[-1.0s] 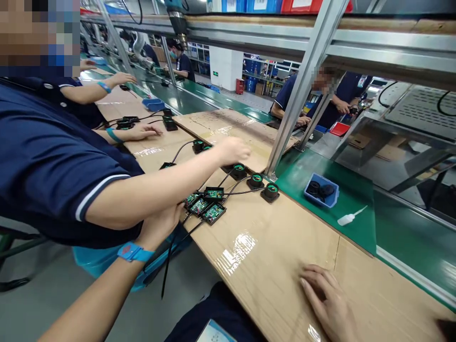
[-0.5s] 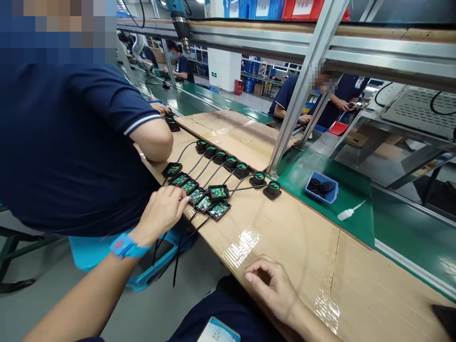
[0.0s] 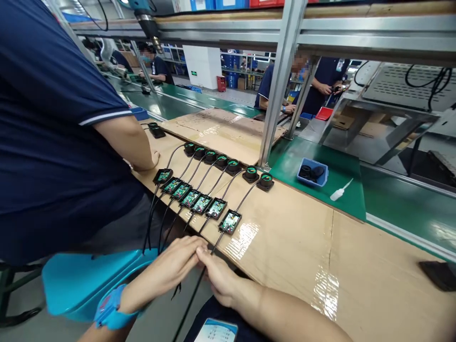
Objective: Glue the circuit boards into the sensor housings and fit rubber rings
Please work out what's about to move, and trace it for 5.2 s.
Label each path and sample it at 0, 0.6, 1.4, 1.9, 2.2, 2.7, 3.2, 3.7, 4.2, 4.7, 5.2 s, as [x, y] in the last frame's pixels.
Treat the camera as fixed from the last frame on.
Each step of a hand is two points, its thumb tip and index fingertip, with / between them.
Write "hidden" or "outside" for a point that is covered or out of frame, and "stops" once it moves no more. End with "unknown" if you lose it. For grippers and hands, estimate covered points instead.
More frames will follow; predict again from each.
black sensor housing with cable and circuit box: [251, 175] [254, 174] [267, 182] [303, 212] [313, 227] [313, 227] [313, 227] [313, 227] [313, 226] [307, 241] [309, 247]
black sensor housing with cable and circuit box: [265, 181] [265, 181] [279, 184] [316, 206] [329, 215] stops
small white glue bottle: [338, 194] [338, 194] [338, 194] [338, 194] [338, 194] [338, 194] [348, 197] [370, 232] [377, 236] [391, 250] [379, 256]
left hand: [202, 247]/[204, 249] [251, 174]/[253, 169] [268, 185]/[271, 181] [304, 223]/[306, 216] [313, 195]/[311, 193] [315, 176]/[313, 169] [318, 169]/[311, 168] [293, 203]/[281, 202] [322, 235]/[320, 221] [308, 242]/[320, 228] [310, 245]/[320, 232]

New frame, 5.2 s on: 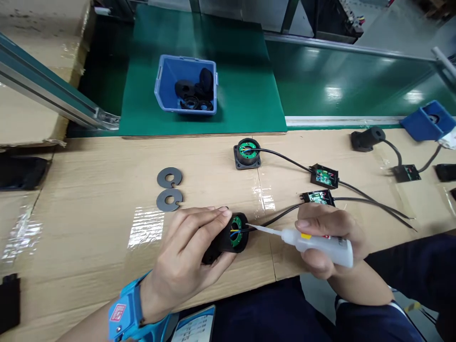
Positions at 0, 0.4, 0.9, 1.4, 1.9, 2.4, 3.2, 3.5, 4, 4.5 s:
black sensor housing with cable and circuit box: [231, 235] [231, 234] [232, 235] [232, 235] [228, 231] [228, 228] [238, 230] [240, 230] stops
black sensor housing with cable and circuit box: [247, 154] [247, 154] [247, 154] [247, 154] [247, 154] [247, 154] [247, 154] [247, 154] [247, 154] [243, 162]
small white glue bottle: [317, 244] [310, 240] [305, 238] [305, 238] [303, 234] [307, 221] [290, 204] [289, 205] [307, 186] [321, 169]
left hand: [230, 235]/[231, 218] [229, 233]/[233, 219] [229, 234]/[234, 219] [229, 232]/[234, 219] [227, 229]/[230, 221] [221, 226]/[230, 225] [249, 245]/[244, 212] [249, 244]/[245, 213] [245, 249]/[242, 214] [254, 171]/[244, 151]
right hand: [306, 256]/[300, 223] [298, 253]/[290, 220] [291, 260]/[283, 220] [293, 255]/[285, 218] [289, 247]/[282, 223] [295, 227]/[290, 211] [275, 202]/[277, 205] [274, 204]/[278, 208] [306, 172]/[296, 185] [329, 152]/[311, 171]

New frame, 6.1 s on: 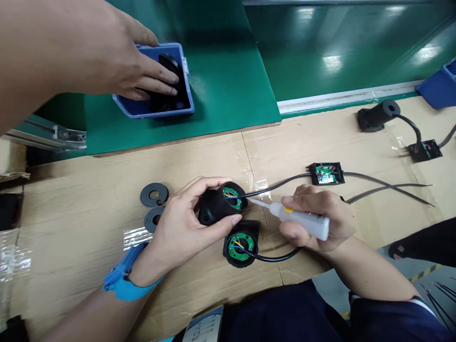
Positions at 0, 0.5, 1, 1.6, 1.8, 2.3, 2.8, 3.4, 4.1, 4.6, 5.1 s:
black sensor housing with cable and circuit box: [224, 203] [240, 200] [241, 203] [240, 195] stops
black notched rubber ring: [152, 219] [152, 219] [152, 219] [152, 219] [155, 219] [160, 218] [211, 243] [218, 265] [236, 270] [243, 257] [243, 258]
small white glue bottle: [301, 219] [295, 187] [289, 188] [310, 170] [304, 148] [235, 92] [231, 97] stops
left hand: [238, 214]/[231, 185] [243, 218]/[241, 183] [245, 221]/[243, 185] [246, 211]/[245, 181] [204, 205]/[195, 169] [150, 241]/[154, 225] [229, 283]/[202, 265] [245, 278]/[212, 281] [244, 294]/[237, 266] [255, 278]/[247, 240] [245, 276]/[253, 239]
right hand: [278, 232]/[284, 207] [284, 180]/[282, 183] [272, 187]/[274, 185] [314, 155]/[300, 167] [310, 149]/[299, 140] [221, 100]/[230, 89] [277, 285]/[268, 257] [270, 261]/[253, 256] [273, 250]/[268, 250] [271, 252]/[266, 249] [255, 297]/[249, 274]

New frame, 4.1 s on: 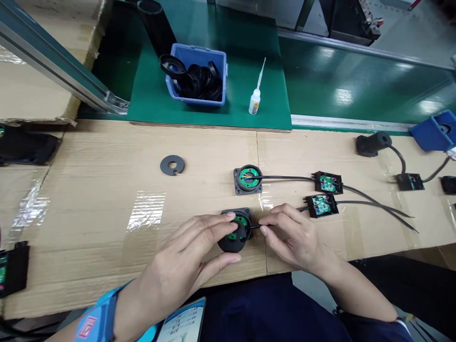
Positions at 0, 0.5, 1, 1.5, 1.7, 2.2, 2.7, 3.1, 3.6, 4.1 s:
black notched rubber ring: [232, 237] [238, 230] [238, 232] [236, 224] [235, 224] [236, 227] stops
black notched rubber ring: [172, 165] [172, 165] [172, 165] [172, 165] [172, 165] [172, 165] [172, 165] [172, 165] [172, 165] [207, 188]
left hand: [236, 256]/[236, 228] [246, 247]/[247, 213] [238, 243]/[252, 214] [247, 220]/[254, 215] [252, 219]/[257, 222] [232, 218]/[248, 210] [233, 220]/[248, 224] [232, 231]/[248, 205] [199, 190]/[199, 163] [212, 200]/[224, 172]
right hand: [266, 228]/[262, 226] [264, 230]/[260, 226] [243, 265]/[242, 243] [243, 256]/[241, 243] [241, 258]/[242, 243] [241, 253]/[242, 245] [239, 258]/[241, 244] [240, 253]/[242, 246] stops

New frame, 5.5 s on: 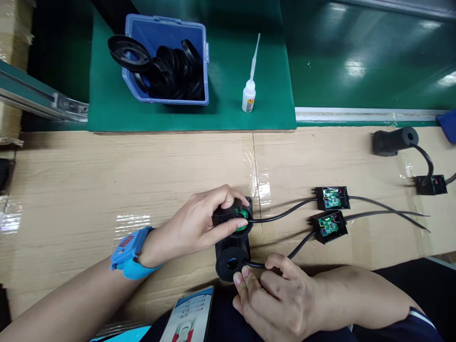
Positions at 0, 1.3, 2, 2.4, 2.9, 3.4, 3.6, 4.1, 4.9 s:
black notched rubber ring: [228, 215] [241, 218] [235, 221] [236, 224] [243, 230] [245, 225] [245, 223] [243, 223] [238, 219]
left hand: [243, 219]/[223, 216] [242, 239]/[256, 204] [242, 213]/[252, 202] [232, 222]/[250, 220] [225, 215]/[248, 216] [228, 215]/[249, 218] [233, 230]/[252, 220] [248, 252]/[253, 215] [235, 232]/[246, 190]
right hand: [237, 293]/[236, 284] [242, 315]/[244, 247] [227, 307]/[243, 236] [232, 294]/[242, 233] [239, 299]/[245, 242] [239, 303]/[242, 285] [239, 301]/[242, 285] [240, 308]/[245, 289] [237, 289]/[245, 233]

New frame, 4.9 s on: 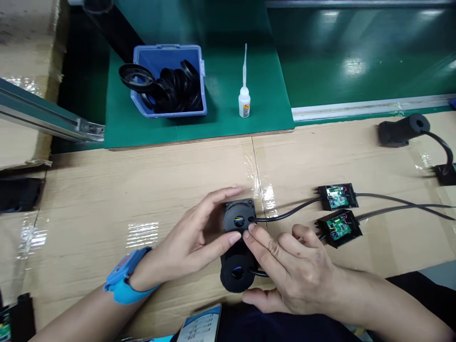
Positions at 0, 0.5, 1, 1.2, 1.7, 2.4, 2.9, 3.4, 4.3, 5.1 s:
black sensor housing with cable and circuit box: [237, 269] [237, 269] [237, 269] [238, 267] [244, 265] [241, 291] stops
black sensor housing with cable and circuit box: [239, 218] [240, 219] [241, 224] [243, 222] [240, 218] [264, 251] [270, 283] [268, 279] [268, 260] [248, 221]
black notched rubber ring: [237, 273] [237, 273] [237, 273] [238, 271] [244, 269] [241, 293] stops
black notched rubber ring: [239, 219] [239, 220] [240, 223] [240, 222] [236, 219] [265, 237] [267, 266] [269, 257] [278, 249] [255, 218]
left hand: [237, 233]/[245, 190] [234, 231]/[251, 197] [242, 223]/[258, 206] [240, 226]/[254, 216] [240, 232]/[246, 228] [262, 265]/[274, 250] [273, 298]/[272, 271] [271, 303]/[289, 237] [273, 273]/[271, 212] [258, 234]/[247, 195]
right hand: [243, 294]/[248, 234] [247, 287]/[249, 236] [248, 283]/[249, 240] [251, 289]/[249, 258] [257, 292]/[255, 267] [265, 280]/[288, 219] [271, 284]/[280, 248] [268, 281]/[281, 246] [279, 291]/[290, 245] [265, 305]/[278, 271]

